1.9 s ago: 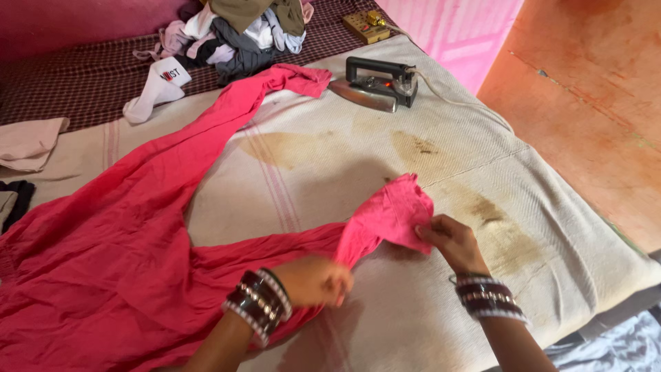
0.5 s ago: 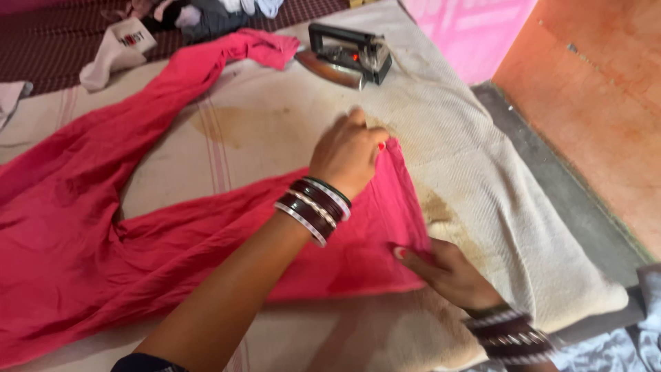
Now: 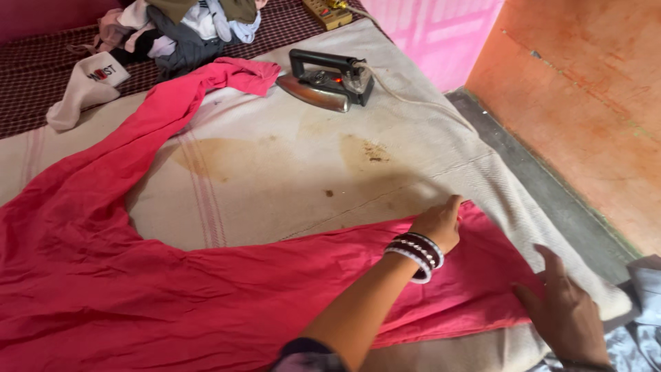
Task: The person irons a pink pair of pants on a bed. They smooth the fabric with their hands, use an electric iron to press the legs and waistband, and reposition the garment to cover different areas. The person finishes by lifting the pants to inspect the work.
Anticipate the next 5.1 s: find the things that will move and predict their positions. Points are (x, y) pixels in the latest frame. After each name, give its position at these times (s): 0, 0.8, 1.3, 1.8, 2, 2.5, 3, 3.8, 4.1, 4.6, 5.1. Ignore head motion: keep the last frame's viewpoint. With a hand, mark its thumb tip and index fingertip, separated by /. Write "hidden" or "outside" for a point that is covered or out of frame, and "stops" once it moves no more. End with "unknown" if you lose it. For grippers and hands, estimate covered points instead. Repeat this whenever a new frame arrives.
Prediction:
pink pants: (114, 284) (152, 285) (125, 254) (94, 233) (108, 235) (93, 263) (147, 269) (36, 274) (32, 253) (83, 257) (52, 269)
left hand: (453, 216)/(458, 197) (156, 238)/(168, 233) (113, 203)/(111, 195) (257, 264)/(261, 232) (267, 262)/(265, 228) (270, 259)/(267, 230) outside outside outside outside outside
right hand: (507, 278)/(531, 241) (301, 245)/(296, 239) (306, 212)/(312, 208) (321, 277)/(298, 255) (467, 224)/(472, 208) (475, 201)/(485, 195) (264, 269)/(259, 247) (77, 321)/(60, 300) (55, 267)/(39, 250) (62, 221)/(59, 194) (65, 337)/(72, 328)

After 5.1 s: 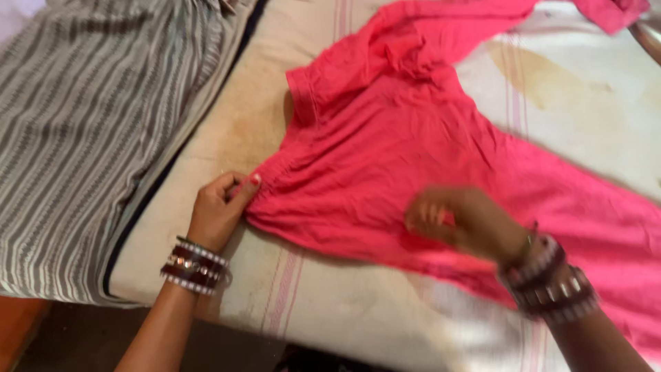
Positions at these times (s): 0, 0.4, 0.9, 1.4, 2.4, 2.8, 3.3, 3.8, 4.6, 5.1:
pink pants: (429, 155) (427, 175) (426, 184) (446, 185) (480, 208) (477, 219) (578, 237) (616, 241) (537, 219) (462, 216)
left hand: (257, 180)/(255, 193) (263, 180)/(260, 189) (273, 198)/(264, 196) (485, 317)/(511, 302) outside outside outside outside outside (384, 254)/(359, 233)
right hand: (417, 221)/(413, 213) (453, 296)/(457, 289) (466, 339)/(463, 320) (509, 357)/(514, 333) outside outside outside outside outside outside

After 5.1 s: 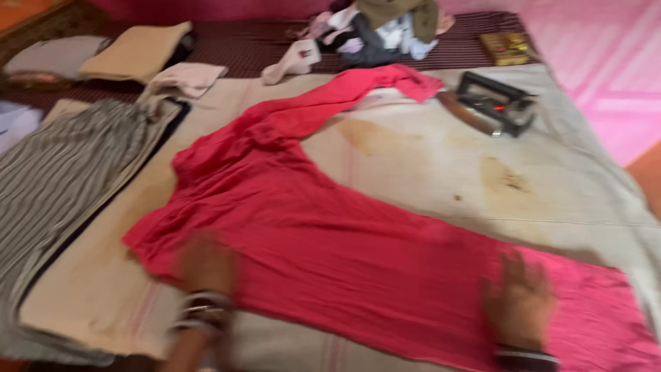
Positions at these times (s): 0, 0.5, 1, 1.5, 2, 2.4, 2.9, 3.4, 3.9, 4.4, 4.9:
pink pants: (284, 212) (268, 191) (275, 196) (261, 172) (264, 188) (261, 180) (255, 173) (271, 183) (275, 172) (299, 167) (291, 170)
left hand: (241, 256)/(223, 242) (255, 206)/(254, 189) (323, 172)/(321, 162) (347, 202)/(353, 181) (244, 163)/(239, 150) (252, 210)/(250, 186) (260, 241)/(257, 209) (376, 238)/(383, 213) (386, 223)/(385, 196) (383, 221)/(385, 194) (512, 283)/(518, 254)
right hand: (481, 275)/(496, 251) (399, 253)/(413, 222) (410, 252)/(424, 224) (416, 244)/(431, 217) (417, 248)/(435, 224) (338, 226)/(349, 201) (297, 251)/(299, 221) (389, 290)/(391, 258) (533, 279)/(553, 248) (588, 260)/(603, 245) (600, 248)/(619, 265)

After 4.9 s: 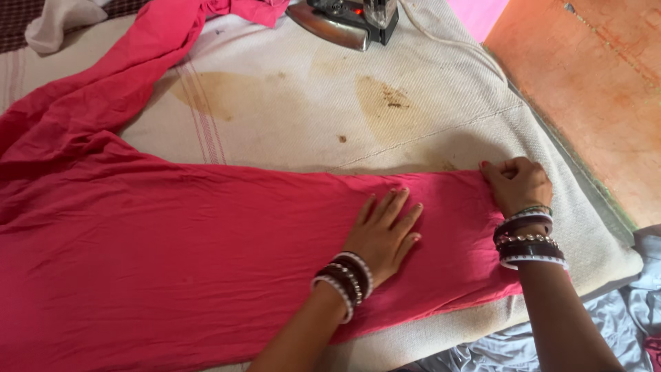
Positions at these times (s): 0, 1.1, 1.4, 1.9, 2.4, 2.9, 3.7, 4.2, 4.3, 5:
pink pants: (108, 212) (82, 218) (137, 227) (90, 203) stops
electric iron with black handle: (346, 20) (346, 20) (346, 20) (346, 20) (346, 20) (347, 110) (140, 230) (145, 215) (131, 209) (84, 235)
left hand: (413, 237)/(412, 203) (162, 198)/(169, 184) (159, 185)/(169, 169) (227, 227)/(229, 196) (206, 193)/(183, 165) (200, 194)/(176, 167) (99, 284)/(73, 265) (88, 285)/(68, 266) (85, 285)/(64, 266) (44, 300)/(23, 277)

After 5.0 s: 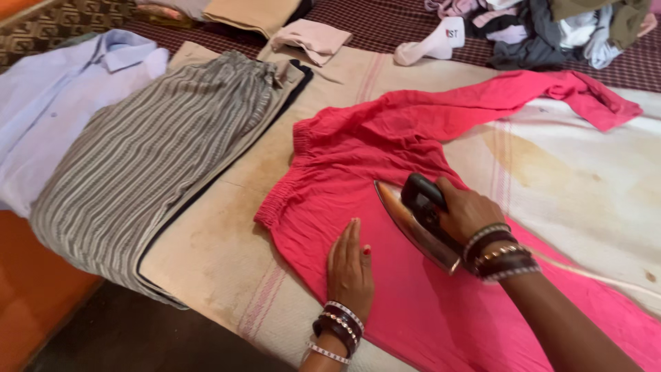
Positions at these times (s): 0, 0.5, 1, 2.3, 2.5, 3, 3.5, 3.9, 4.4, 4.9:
electric iron with black handle: (421, 222) (386, 236) (337, 264) (390, 270) (457, 274) (395, 298) (303, 239) (315, 252) (364, 238) (395, 218)
left hand: (366, 245)/(355, 218) (287, 223)/(274, 198) (270, 205)/(269, 204) (288, 241)/(281, 246) (299, 243)/(287, 258) (288, 248)/(286, 254) (274, 256)/(275, 264) (275, 260)/(277, 266) (276, 210)/(271, 210) (306, 164)/(288, 163)
right hand: (438, 210)/(443, 195) (412, 224)/(406, 206) (371, 253)/(361, 227) (417, 253)/(412, 229) (479, 261)/(482, 242) (429, 296)/(424, 270) (329, 224)/(322, 205) (348, 237)/(337, 218) (389, 226)/(384, 205) (428, 212)/(425, 191)

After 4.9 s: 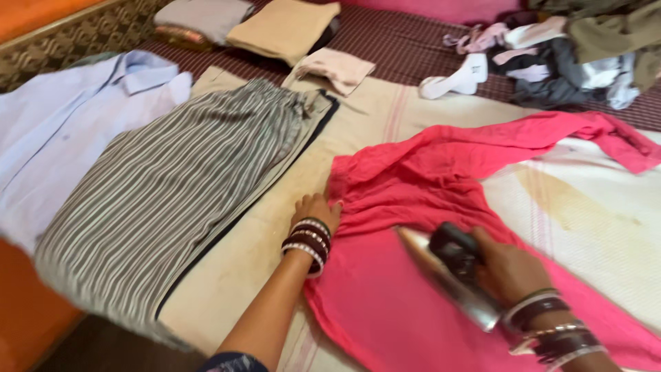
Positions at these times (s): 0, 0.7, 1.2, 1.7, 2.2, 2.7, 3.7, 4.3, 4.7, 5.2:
pink pants: (439, 217) (440, 219) (429, 234) (437, 225) (436, 214) (428, 195) (437, 250) (445, 237) stops
electric iron with black handle: (452, 271) (375, 242) (487, 246) (380, 255) (431, 258) (432, 237) (419, 328) (566, 311) outside outside
left hand: (341, 205)/(320, 202) (330, 198)/(322, 211) (324, 196)/(321, 209) (321, 197)/(315, 212) (319, 194)/(315, 208) (321, 194)/(317, 206) (334, 198)/(328, 196) (468, 291)/(459, 255) (465, 282)/(462, 252) (464, 285)/(463, 261)
right hand: (479, 262)/(474, 240) (403, 232)/(397, 216) (510, 235)/(512, 221) (389, 247)/(404, 235) (454, 255)/(457, 236) (452, 231)/(454, 216) (450, 328)/(446, 303) (602, 313)/(599, 288) outside outside

